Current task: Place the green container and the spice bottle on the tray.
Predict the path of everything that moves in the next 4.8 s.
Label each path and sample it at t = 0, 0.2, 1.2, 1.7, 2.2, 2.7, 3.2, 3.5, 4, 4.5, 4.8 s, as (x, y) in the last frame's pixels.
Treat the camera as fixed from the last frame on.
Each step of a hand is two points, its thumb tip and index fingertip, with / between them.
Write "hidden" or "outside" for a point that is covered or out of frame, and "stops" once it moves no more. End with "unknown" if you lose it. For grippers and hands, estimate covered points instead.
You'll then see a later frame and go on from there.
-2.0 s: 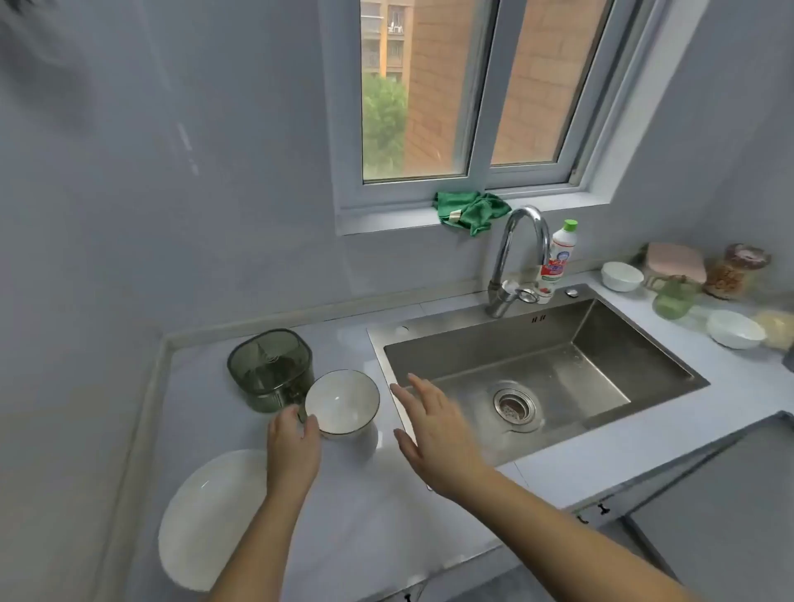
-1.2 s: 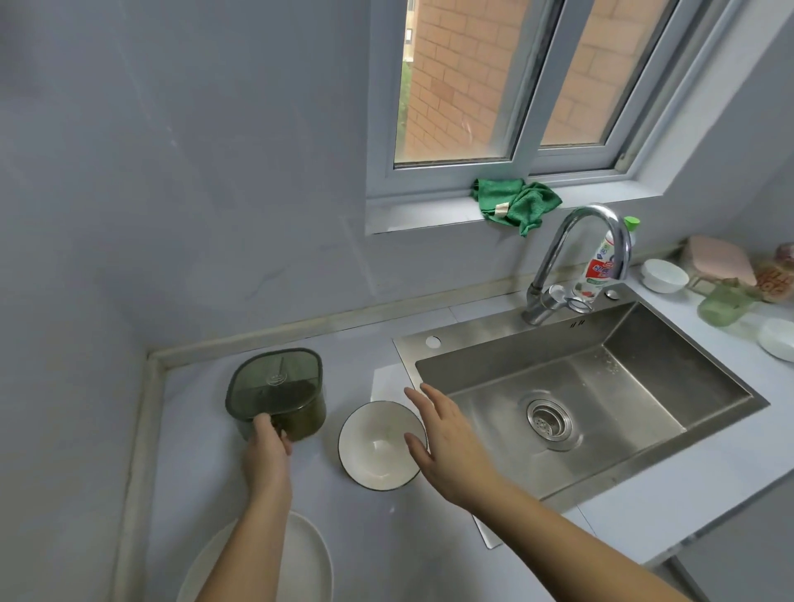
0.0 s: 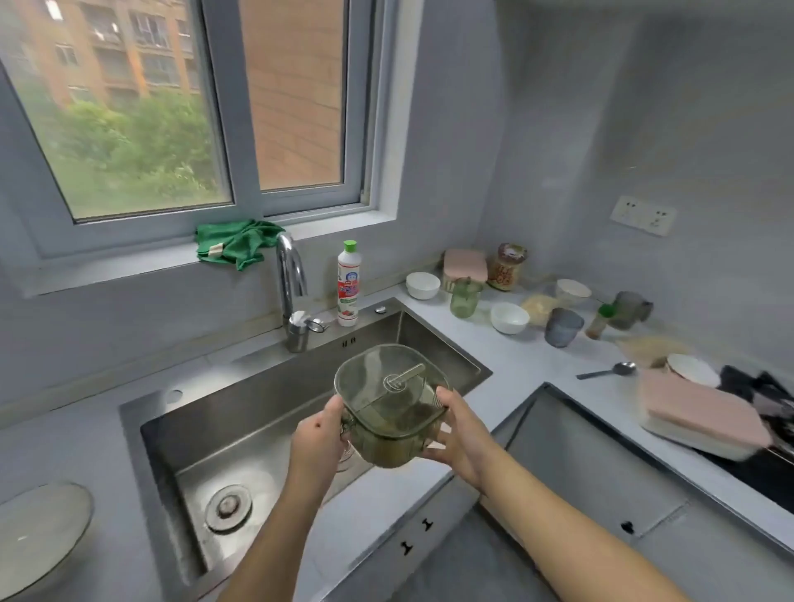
green seasoning container: (391, 405) (474, 389) (580, 282) (612, 259) (607, 257) (607, 287) (680, 326) outside outside outside outside
spice bottle with green cap: (600, 320) (600, 320) (600, 320) (609, 318) (618, 312) (662, 319) (751, 370) outside outside outside outside
left hand: (345, 393)/(343, 437) (422, 374)/(420, 412) (539, 282)/(539, 302) (569, 262)/(578, 280) (565, 261)/(573, 276) (559, 286)/(564, 309) (617, 320)/(621, 344) (756, 391)/(761, 423) outside outside outside
right hand: (435, 391)/(422, 389) (506, 384)/(492, 384) (615, 305)/(603, 309) (607, 315)/(614, 311) (613, 309)/(618, 305) (656, 307)/(663, 300) (744, 354)/(756, 348) outside outside outside unknown

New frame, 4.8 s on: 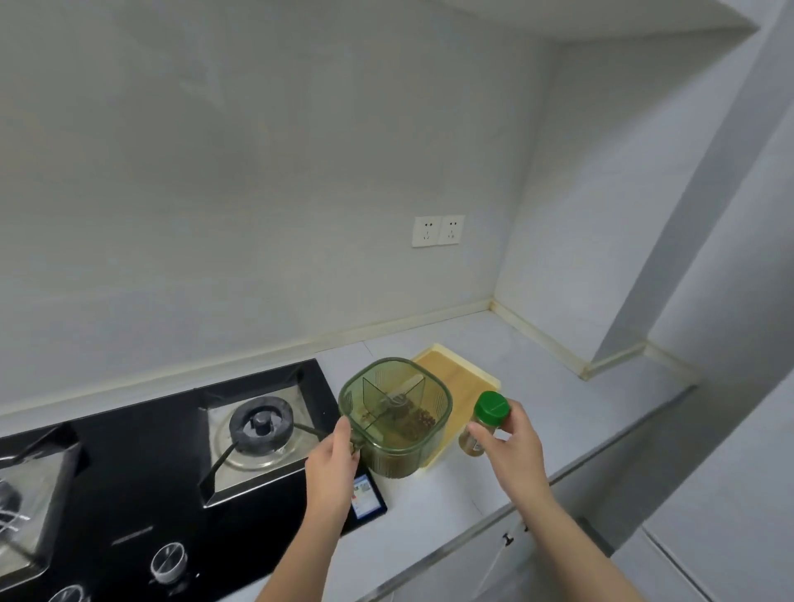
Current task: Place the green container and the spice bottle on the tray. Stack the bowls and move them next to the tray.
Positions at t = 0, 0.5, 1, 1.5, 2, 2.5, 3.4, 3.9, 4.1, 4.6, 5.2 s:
green seasoning container: (396, 416) (424, 371) (407, 380) (399, 388) (396, 370) (383, 342) (372, 341) (370, 328) (365, 330) (365, 330) (382, 335)
spice bottle with green cap: (484, 422) (490, 356) (490, 356) (494, 361) (495, 360) (477, 339) (467, 335) (470, 335) (473, 334) stops
wooden tray with cream rim: (457, 391) (457, 391) (457, 391) (438, 398) (435, 384) (420, 354) (410, 352) (418, 348) stops
left hand: (343, 417)/(352, 448) (386, 374)/(397, 397) (375, 381)/(389, 405) (364, 392)/(374, 407) (372, 364)/(366, 374) (362, 331)/(355, 342) (352, 328)/(345, 339) (406, 348)/(411, 327) (387, 347)/(397, 332) (379, 352)/(396, 335) (404, 375)/(390, 343)
right hand: (468, 423)/(482, 403) (478, 364)/(484, 348) (483, 365)/(486, 353) (485, 369)/(489, 360) (484, 370)/(487, 366) (467, 349)/(471, 345) (458, 347)/(462, 343) (463, 347)/(467, 346) (465, 348)/(470, 347) (465, 353)/(470, 347) (457, 382)/(464, 365)

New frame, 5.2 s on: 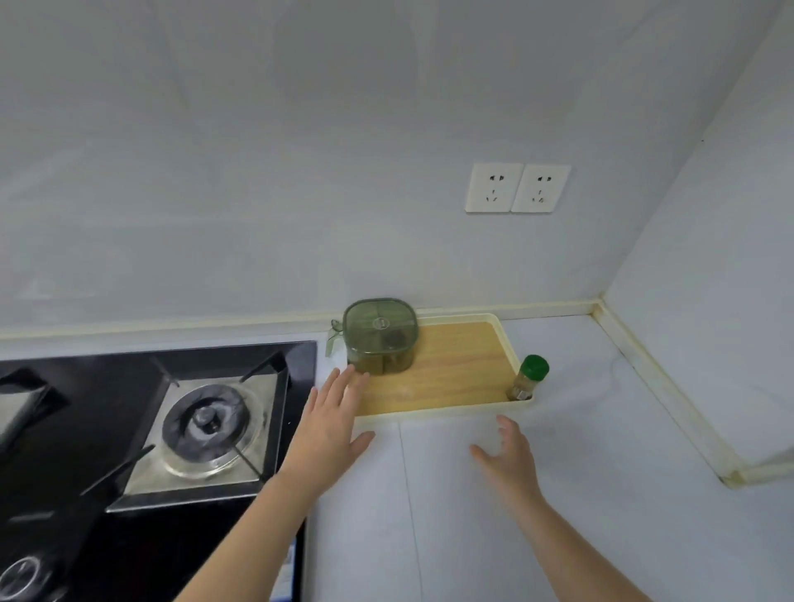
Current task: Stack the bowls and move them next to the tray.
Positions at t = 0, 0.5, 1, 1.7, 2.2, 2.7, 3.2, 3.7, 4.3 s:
left hand: (373, 426)/(365, 371) outside unknown
right hand: (470, 446)/(496, 417) outside unknown

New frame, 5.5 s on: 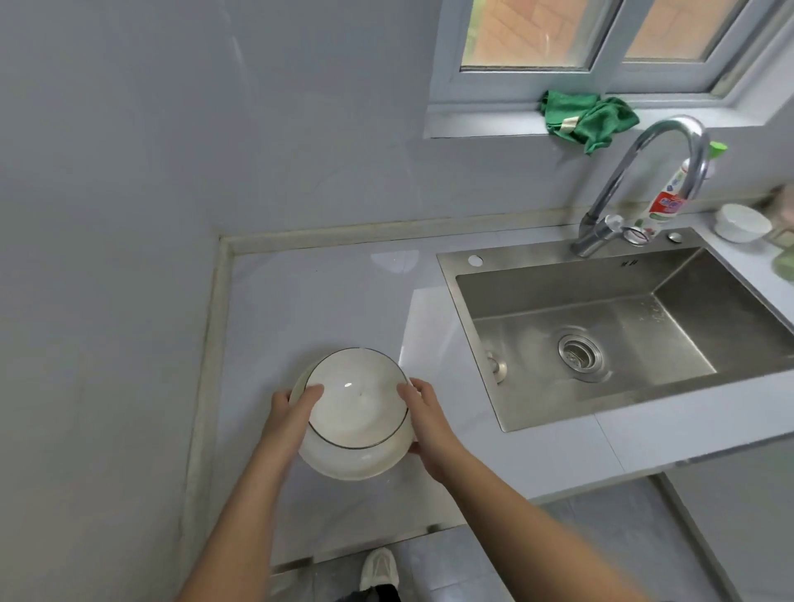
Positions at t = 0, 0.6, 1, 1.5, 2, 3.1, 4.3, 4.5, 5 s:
white bowl with dark rim: (357, 397) (702, 492) outside outside outside hidden hidden hidden hidden
white plate: (356, 452) (679, 559) outside outside outside hidden hidden hidden hidden
left hand: (323, 385)/(308, 389) (676, 433)/(628, 426) outside outside outside unknown
right hand: (401, 386)/(400, 381) (780, 503)/(729, 487) outside outside unknown

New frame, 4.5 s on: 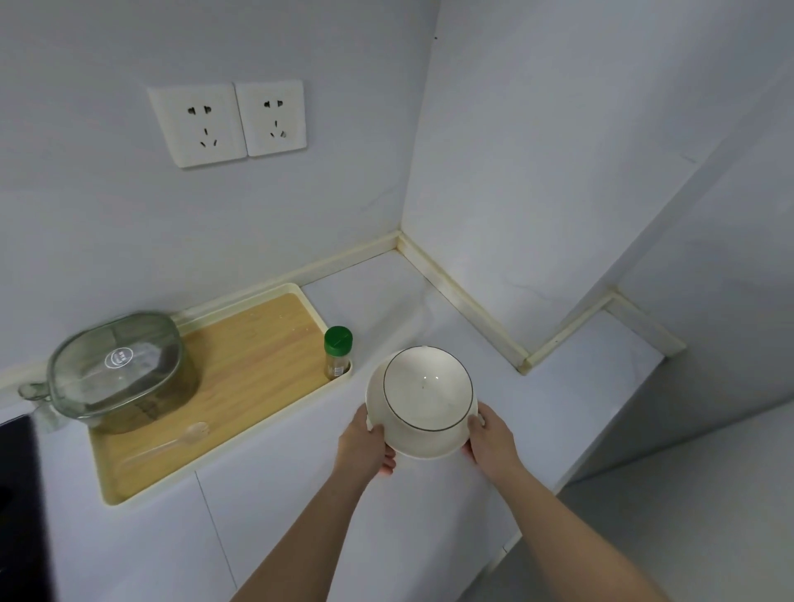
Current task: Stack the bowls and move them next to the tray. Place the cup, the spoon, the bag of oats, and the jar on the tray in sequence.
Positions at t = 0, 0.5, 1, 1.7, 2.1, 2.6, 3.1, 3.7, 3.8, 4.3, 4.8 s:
wooden tray with cream rim: (220, 391) (220, 391) (220, 391) (220, 391) (220, 391) (234, 377) (228, 379) (271, 357) (273, 355) stops
white bowl with dark rim: (428, 389) (415, 307) (399, 270) (391, 259) stops
white plate: (421, 433) (411, 342) (397, 301) (391, 289) stops
left hand: (374, 429)/(379, 406) (381, 353)/(375, 331) (369, 314)/(363, 295) (366, 303)/(353, 288) (377, 351)/(387, 356) (207, 469)/(223, 470) (108, 506)/(102, 484) (177, 470)/(187, 441) (181, 468)/(194, 445) (175, 471)/(143, 471) outside
right hand: (474, 419)/(457, 405) (452, 344)/(447, 356) (436, 302)/(427, 315) (428, 288)/(419, 299) (415, 326)/(408, 335) (347, 380)/(339, 371) (336, 382)/(331, 373) (373, 358)/(369, 349) (376, 357)/(373, 347) (357, 377)/(364, 368) outside

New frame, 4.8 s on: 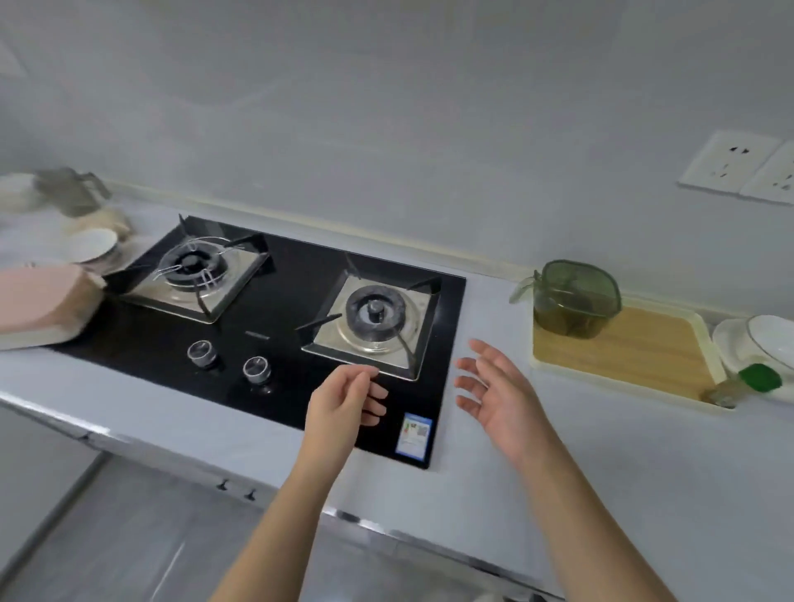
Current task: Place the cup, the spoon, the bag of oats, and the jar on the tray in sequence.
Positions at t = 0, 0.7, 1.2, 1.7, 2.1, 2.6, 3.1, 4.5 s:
small white bowl with red pattern: (89, 247) (89, 247) (89, 247) (89, 247) (85, 253) (35, 221) outside outside
small white bowl with red rim: (15, 191) (15, 191) (15, 191) (15, 191) (15, 191) (15, 191) (14, 196) (3, 227)
left hand: (363, 379)/(379, 376) outside outside outside outside outside outside outside
right hand: (472, 361)/(464, 342) (40, 353)/(31, 339) outside (38, 239)/(60, 226) (85, 256)/(104, 251) (33, 228)/(47, 219) outside outside

